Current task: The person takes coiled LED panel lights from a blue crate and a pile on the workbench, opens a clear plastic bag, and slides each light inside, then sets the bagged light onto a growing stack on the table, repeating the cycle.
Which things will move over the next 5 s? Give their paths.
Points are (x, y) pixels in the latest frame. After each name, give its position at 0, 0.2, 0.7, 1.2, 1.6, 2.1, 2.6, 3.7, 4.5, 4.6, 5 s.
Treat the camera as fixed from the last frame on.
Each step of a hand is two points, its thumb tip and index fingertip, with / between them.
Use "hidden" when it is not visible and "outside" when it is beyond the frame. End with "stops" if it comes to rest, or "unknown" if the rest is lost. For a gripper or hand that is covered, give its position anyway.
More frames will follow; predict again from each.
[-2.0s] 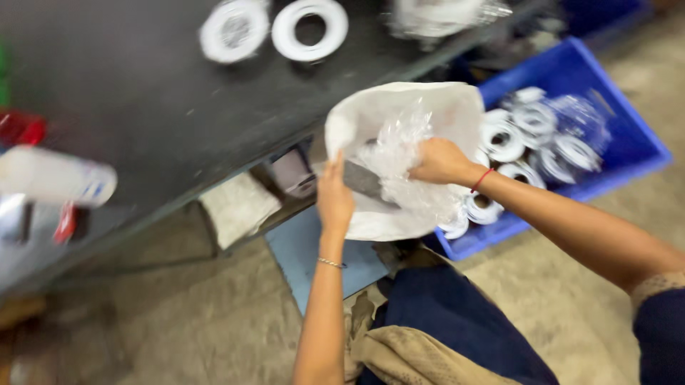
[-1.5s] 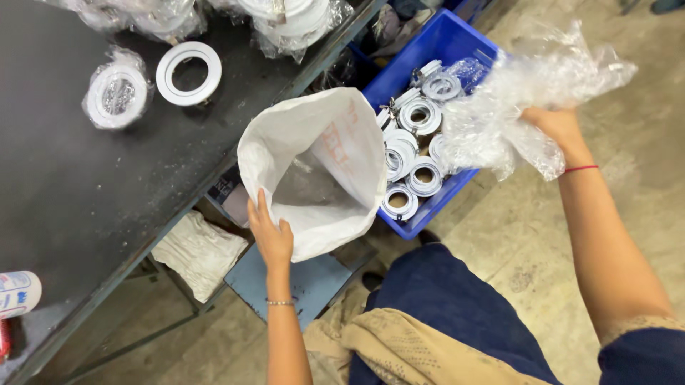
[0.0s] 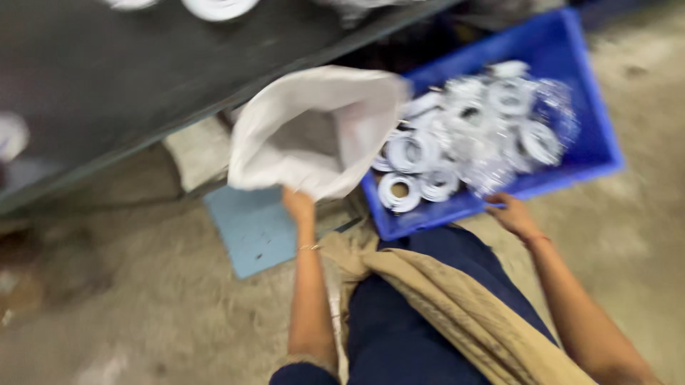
white woven sack: (316, 134) (312, 140) (313, 148) stops
clear plastic bag: hidden hidden hidden (497, 150) (580, 219) outside outside outside outside outside outside
left hand: (296, 178)/(283, 162) (307, 195)/(291, 177) (357, 249)/(351, 240) (415, 269)/(401, 254) (563, 228)/(545, 198) (630, 212)/(601, 188) outside outside outside outside outside
right hand: (475, 201)/(478, 191) (455, 227)/(458, 219) (470, 219)/(475, 201) (470, 176)/(480, 150) (593, 192)/(589, 189) outside outside outside outside outside outside

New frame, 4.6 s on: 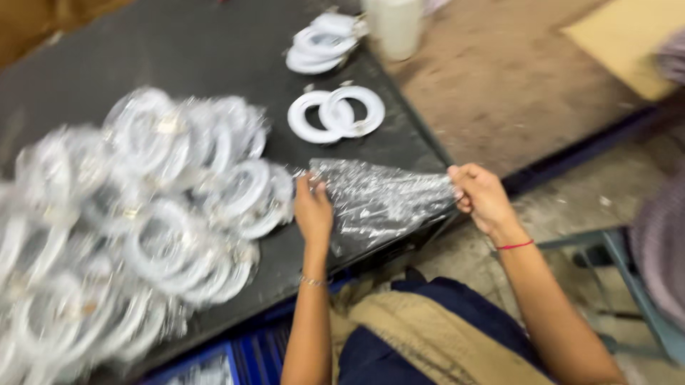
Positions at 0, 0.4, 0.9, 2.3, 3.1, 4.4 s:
clear plastic bag: (377, 201) (346, 212) (363, 234) (344, 238) (362, 206) (403, 173)
white ring panel light: (353, 111) (353, 111) (353, 111) (353, 111) (401, 112) (403, 182)
left hand: (320, 182)/(311, 174) (394, 202)/(379, 189) (377, 190)/(382, 184) (368, 212)/(362, 183) (363, 202)/(358, 154) (410, 230)/(387, 203)
right hand: (455, 172)/(458, 184) (415, 170)/(417, 172) (422, 195)/(418, 188) (395, 205)/(381, 191) (443, 143)/(421, 126) (445, 197)/(411, 194)

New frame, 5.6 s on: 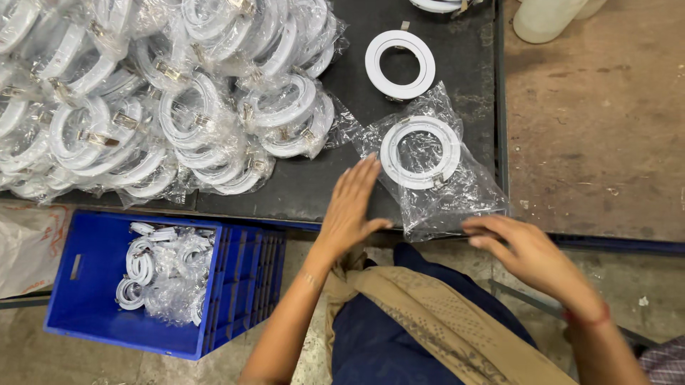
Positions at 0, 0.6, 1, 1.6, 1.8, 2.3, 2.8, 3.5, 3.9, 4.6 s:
clear plastic bag: (430, 166) (444, 155) (421, 160) (396, 155) (385, 160) (387, 157) (399, 154) (388, 154) (387, 159) (383, 163)
white ring panel light: (420, 152) (424, 148) (420, 186) (394, 180) (382, 182) (386, 183) (393, 173) (384, 170) (383, 175) (378, 174)
left hand: (393, 227)/(379, 160) (435, 179)/(452, 165) (411, 140)/(411, 139) (394, 138)/(394, 123) (390, 126)/(385, 120) (383, 148)/(373, 137) (394, 153)/(388, 131) (392, 144)/(388, 119) (386, 150)/(386, 127) (386, 150)/(382, 139)
right hand: (471, 240)/(466, 222) (513, 248)/(507, 226) (470, 130)/(458, 117) (403, 154)/(395, 124) (395, 162)/(384, 151) (396, 148)/(394, 138) (410, 144)/(406, 128) (405, 154)/(395, 137) (403, 154)/(400, 149) (399, 160)/(391, 136)

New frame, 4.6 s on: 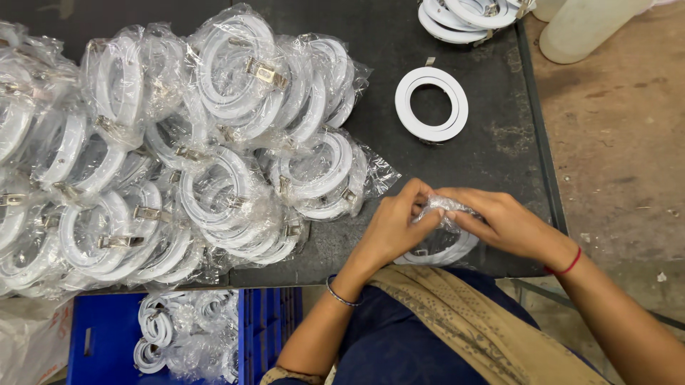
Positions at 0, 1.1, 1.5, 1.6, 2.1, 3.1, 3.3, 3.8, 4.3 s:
clear plastic bag: (441, 229) (435, 232) (434, 234) (433, 235) (429, 238) (419, 237) (420, 234) (417, 237) (415, 242)
white ring panel light: (439, 243) (434, 243) (432, 244) (432, 244) (428, 249) (419, 246) (418, 243) (416, 246) (414, 251)
left hand: (440, 212)/(430, 197) (429, 213)/(425, 204) (426, 215)/(425, 203) (427, 217)/(428, 203) (433, 224)/(425, 212) (422, 212)/(419, 205) (418, 212)/(413, 204) (416, 211)/(406, 205) (418, 223)/(403, 212)
right hand: (453, 218)/(438, 192) (448, 219)/(437, 205) (447, 227)/(437, 208) (450, 226)/(437, 208) (449, 218)/(437, 212) (436, 225)/(429, 205) (451, 205)/(427, 199) (438, 220)/(421, 198) (433, 214)/(425, 204)

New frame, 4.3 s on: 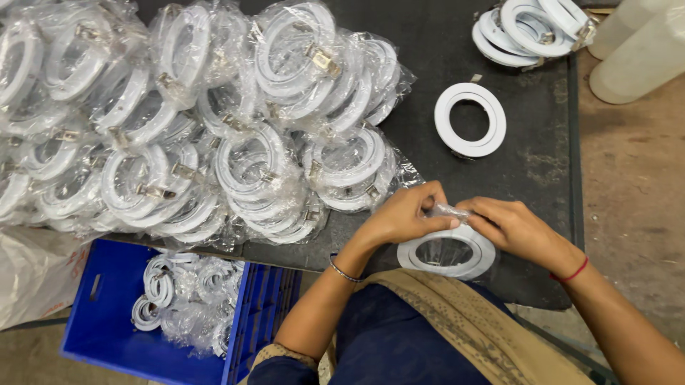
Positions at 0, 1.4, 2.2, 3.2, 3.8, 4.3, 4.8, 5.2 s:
clear plastic bag: (447, 243) (445, 235) (399, 207) (368, 13) (361, 10) (361, 10) hidden hidden
white ring panel light: (445, 251) (445, 244) (398, 209) (363, 18) (356, 13) (356, 13) hidden hidden
left hand: (452, 225)/(438, 213) (440, 228)/(445, 216) (359, 186)/(362, 162) (373, 238)/(384, 231) (376, 239)/(384, 226) (426, 268)/(431, 250) (409, 301)/(403, 280) (228, 340)/(226, 336)
right hand: (468, 221)/(461, 209) (469, 216)/(467, 196) (470, 224)/(448, 202) (370, 48)/(363, 30) (399, 48)/(396, 40) (523, 127)/(520, 122) (375, 272)/(361, 272) (289, 274)/(281, 266)

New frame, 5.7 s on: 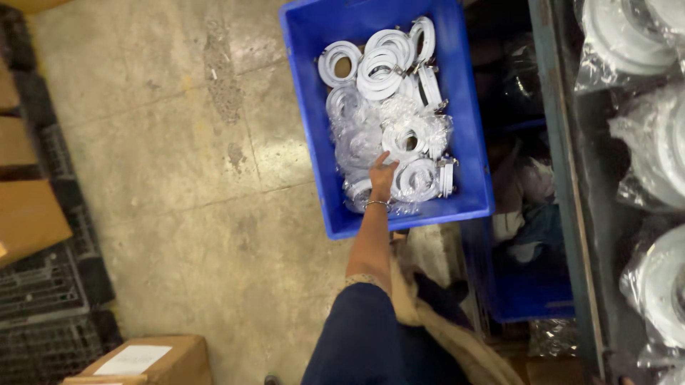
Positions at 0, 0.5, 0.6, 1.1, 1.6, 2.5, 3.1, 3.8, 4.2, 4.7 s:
bunch of clear plastic bags: (366, 137) (366, 137) (370, 129) (390, 171) (441, 259) (409, 271) (355, 280) (348, 271) (406, 311) outside
clear plastic bag: hidden hidden hidden hidden hidden (412, 197) (379, 197) (370, 270) hidden hidden
left hand: (405, 151)/(392, 137) (371, 131)/(359, 127) (370, 143)/(361, 136) (370, 171)/(371, 145) (434, 265)/(457, 250) (415, 277)/(423, 247) (351, 281)/(327, 245) (341, 281)/(358, 259) (408, 334)/(428, 322) outside
right hand: (583, 368)/(590, 361) (589, 372)/(594, 367) (588, 384)/(593, 379) (574, 376)/(580, 374) (493, 353)/(530, 314) (417, 290)/(402, 266) (381, 187)/(392, 180) (360, 284)/(376, 262) outside/(426, 375) outside

